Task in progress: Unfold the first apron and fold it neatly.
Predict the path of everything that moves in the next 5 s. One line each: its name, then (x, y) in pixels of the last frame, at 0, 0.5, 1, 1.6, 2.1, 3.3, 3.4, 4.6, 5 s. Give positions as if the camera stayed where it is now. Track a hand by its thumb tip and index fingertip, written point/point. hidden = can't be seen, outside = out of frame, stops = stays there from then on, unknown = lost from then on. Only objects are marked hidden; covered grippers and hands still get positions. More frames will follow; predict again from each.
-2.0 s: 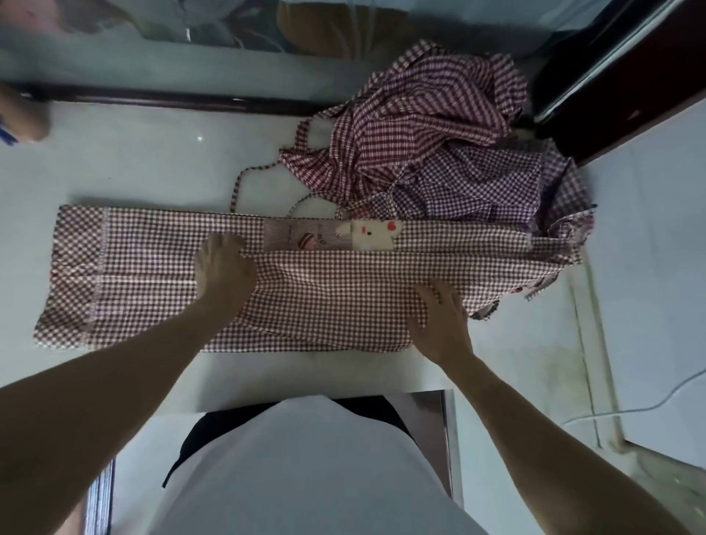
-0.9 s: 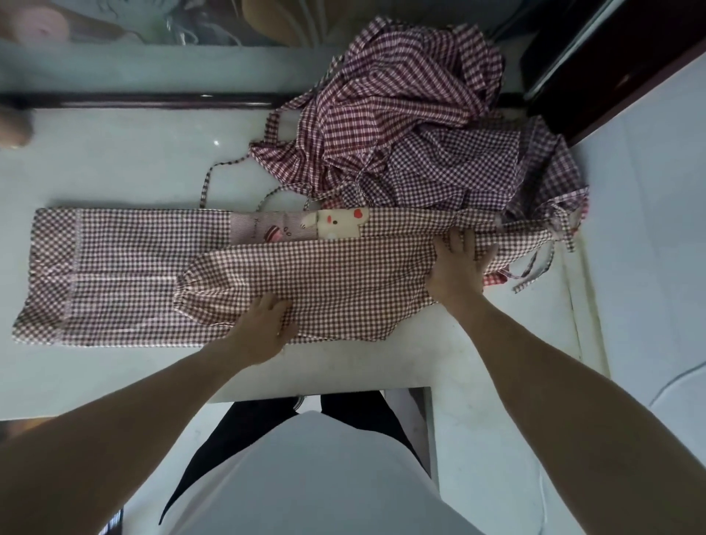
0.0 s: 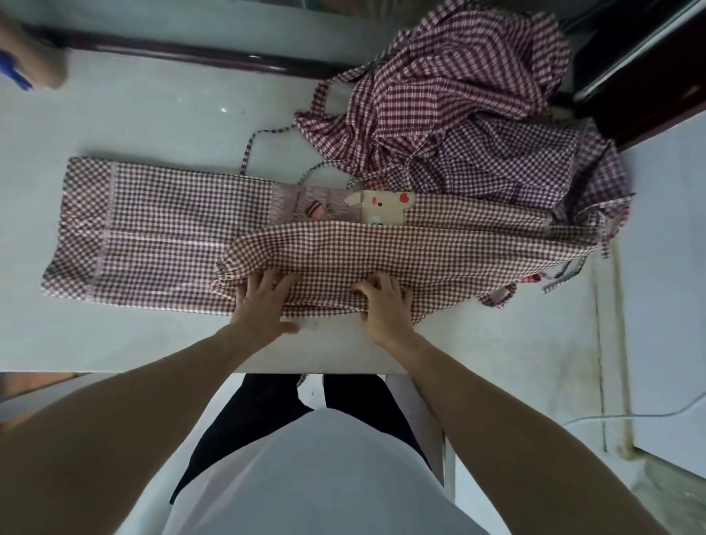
brown and white checkered apron: (329, 254) (318, 251) (324, 282) (320, 275) (320, 276) (316, 299) (317, 302) (323, 285) (323, 294)
left hand: (298, 326)/(295, 275) (275, 274)/(268, 280) (262, 325)/(257, 309) (249, 261)/(235, 276) (258, 243)/(246, 242) (256, 287)/(250, 272) (258, 287)/(251, 273) (251, 268)/(235, 258) (254, 270)/(233, 276)
right hand: (362, 313)/(355, 289) (381, 311)/(382, 285) (398, 312)/(407, 316) (404, 298)/(410, 294) (410, 266)/(415, 266) (386, 297)/(391, 293) (385, 302)/(389, 299) (396, 291)/(407, 287) (399, 287)/(411, 291)

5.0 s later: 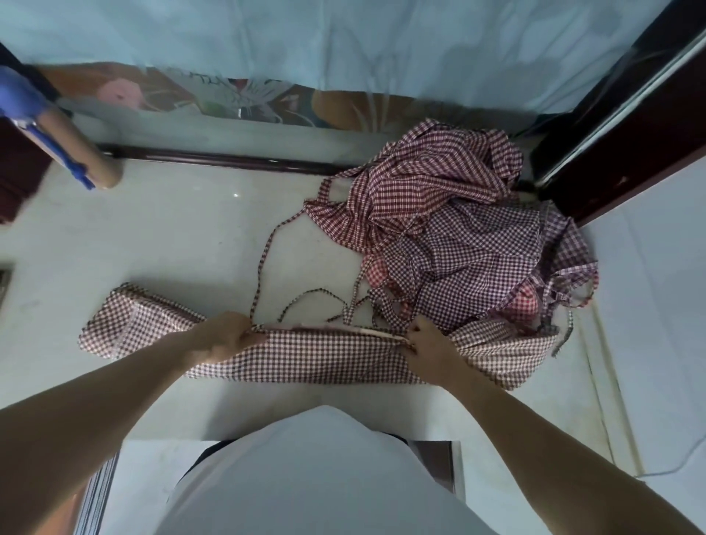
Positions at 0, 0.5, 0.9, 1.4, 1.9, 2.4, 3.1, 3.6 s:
brown and white checkered apron: (328, 355) (335, 331) (335, 337) (324, 373) (322, 375) (329, 369) (312, 404) (310, 399)
left hand: (266, 333)/(246, 339) (262, 330)/(261, 322) (258, 314)/(241, 328) (257, 356)/(247, 334) (268, 387)/(274, 345) (261, 380)/(264, 370) (219, 426)/(242, 407) (250, 386)/(233, 364)
right hand: (398, 348)/(410, 352) (401, 346)/(408, 336) (410, 338)/(417, 349) (393, 358)/(396, 340) (379, 384)/(384, 359) (385, 403)/(393, 384) (380, 447)/(384, 431) (379, 396)/(389, 388)

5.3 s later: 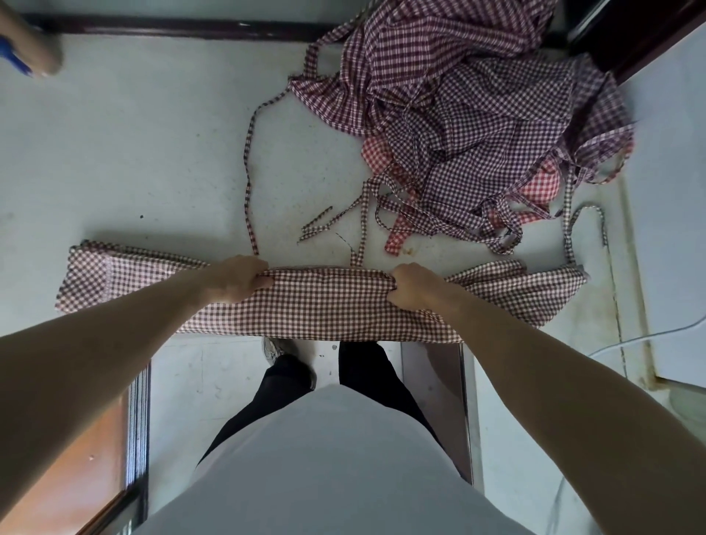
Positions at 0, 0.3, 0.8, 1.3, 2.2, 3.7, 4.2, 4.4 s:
brown and white checkered apron: (328, 304) (342, 294) (355, 273) (298, 257) (220, 249) (262, 243) (233, 250) (220, 247)
left hand: (274, 276)/(269, 276) (287, 264)/(269, 277) (273, 244)/(247, 260) (125, 223)/(108, 203) (292, 270)/(266, 236) (323, 247)/(277, 221) (319, 247)/(268, 227) (286, 256)/(265, 228)
right hand: (391, 294)/(395, 289) (414, 267)/(419, 269) (434, 240)/(458, 249) (386, 238)/(409, 254) (330, 256)/(352, 250) (528, 244)/(533, 234) (385, 285)/(386, 273) (445, 289)/(444, 281)

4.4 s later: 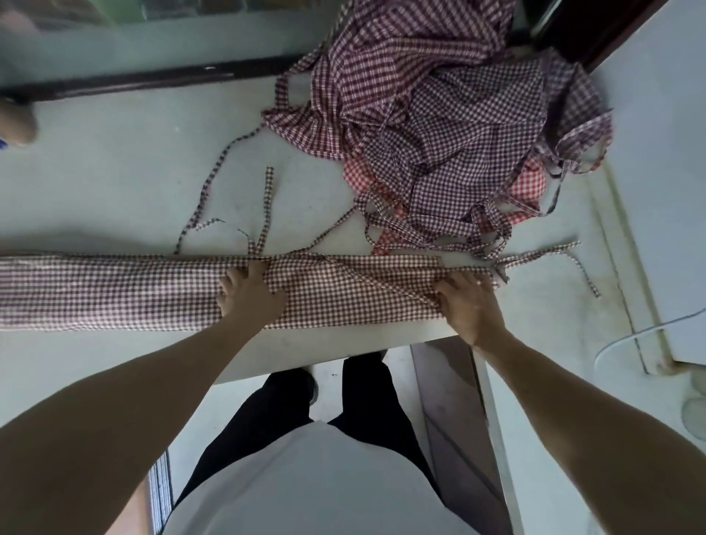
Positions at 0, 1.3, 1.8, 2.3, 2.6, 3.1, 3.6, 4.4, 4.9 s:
brown and white checkered apron: (215, 292) (247, 295) (253, 289) (254, 287) (260, 288) (280, 290) (276, 290) (285, 286) (304, 289)
left hand: (282, 291)/(258, 266) (194, 300)/(186, 270) (74, 326)/(37, 299) (51, 300)/(15, 315) (67, 302)/(60, 294) (130, 315)/(114, 307) (123, 307)/(125, 309) (116, 296)/(99, 301) (131, 288)/(133, 289)
right hand: (447, 301)/(444, 293) (231, 310)/(234, 278) (155, 318)/(164, 263) (165, 321)/(164, 259) (162, 320)/(162, 258) (158, 319)/(162, 260) (121, 301)/(124, 286) (107, 291)/(133, 286) (164, 283)/(185, 278)

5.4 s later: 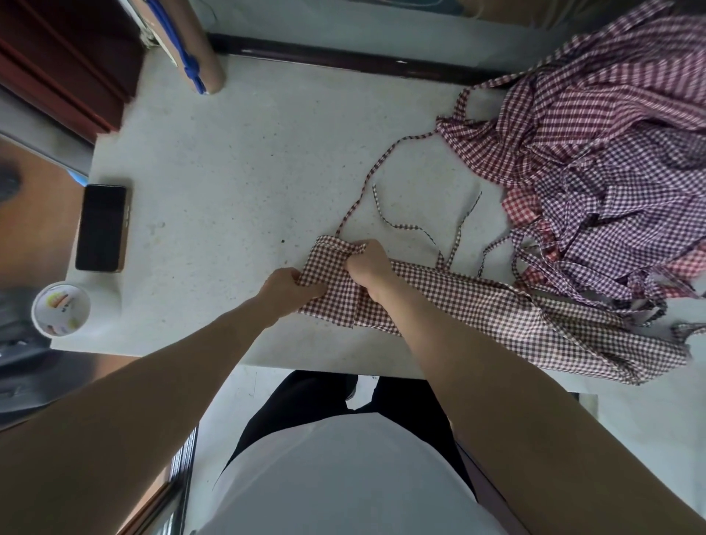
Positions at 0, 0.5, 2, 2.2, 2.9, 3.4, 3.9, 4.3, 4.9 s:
brown and white checkered apron: (474, 309) (491, 321) (512, 320) (513, 316) (528, 323) (534, 320) (556, 333) (560, 335) (562, 340)
left hand: (327, 286)/(309, 285) (333, 281)/(318, 272) (401, 311)/(356, 293) (408, 297)/(368, 292) (438, 317)/(397, 304) (415, 310)/(389, 304) (450, 307)/(442, 295) (490, 348)/(445, 290) (480, 319)/(449, 317)
right hand: (349, 262)/(351, 251) (344, 290)/(352, 296) (516, 319)/(528, 293) (518, 315)/(531, 289) (422, 337)/(440, 278) (440, 330)/(448, 266) (446, 294)/(466, 274) (496, 267)/(467, 280) (489, 300)/(489, 300)

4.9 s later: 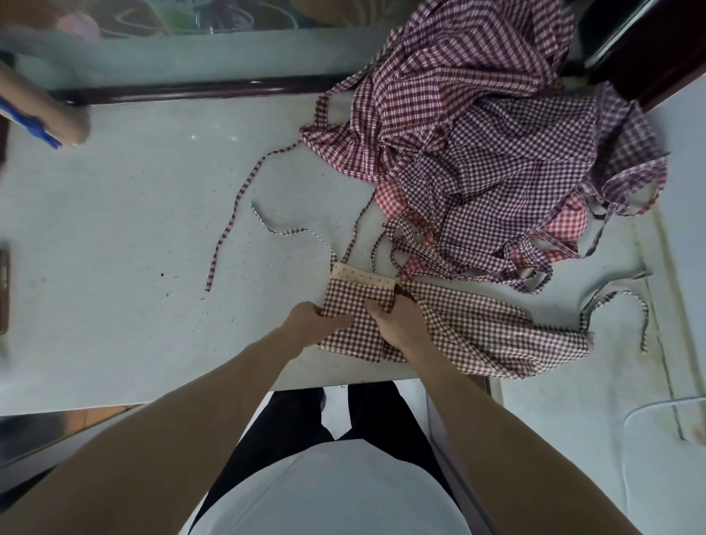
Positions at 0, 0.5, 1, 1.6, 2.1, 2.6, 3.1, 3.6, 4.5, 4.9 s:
brown and white checkered apron: (441, 323) (416, 312) (384, 307) (392, 314) (404, 319) (406, 317) (384, 312) (411, 309) (420, 299) (467, 286)
left hand: (354, 317)/(332, 320) (337, 308)/(321, 298) (311, 288)/(314, 268) (363, 311)/(352, 295) (363, 318)/(319, 279) (365, 316)/(329, 291) (353, 309)/(330, 292) (405, 317)/(394, 303) (425, 322)/(403, 299) (451, 310)/(450, 286)
right hand: (365, 297)/(377, 295) (375, 323)/(383, 296) (376, 324)/(381, 289) (382, 331)/(394, 314) (446, 354)/(464, 332) (496, 335)/(502, 340) (372, 338)/(380, 308) (386, 308)/(397, 292) (425, 298)/(433, 297) (460, 303)/(454, 294)

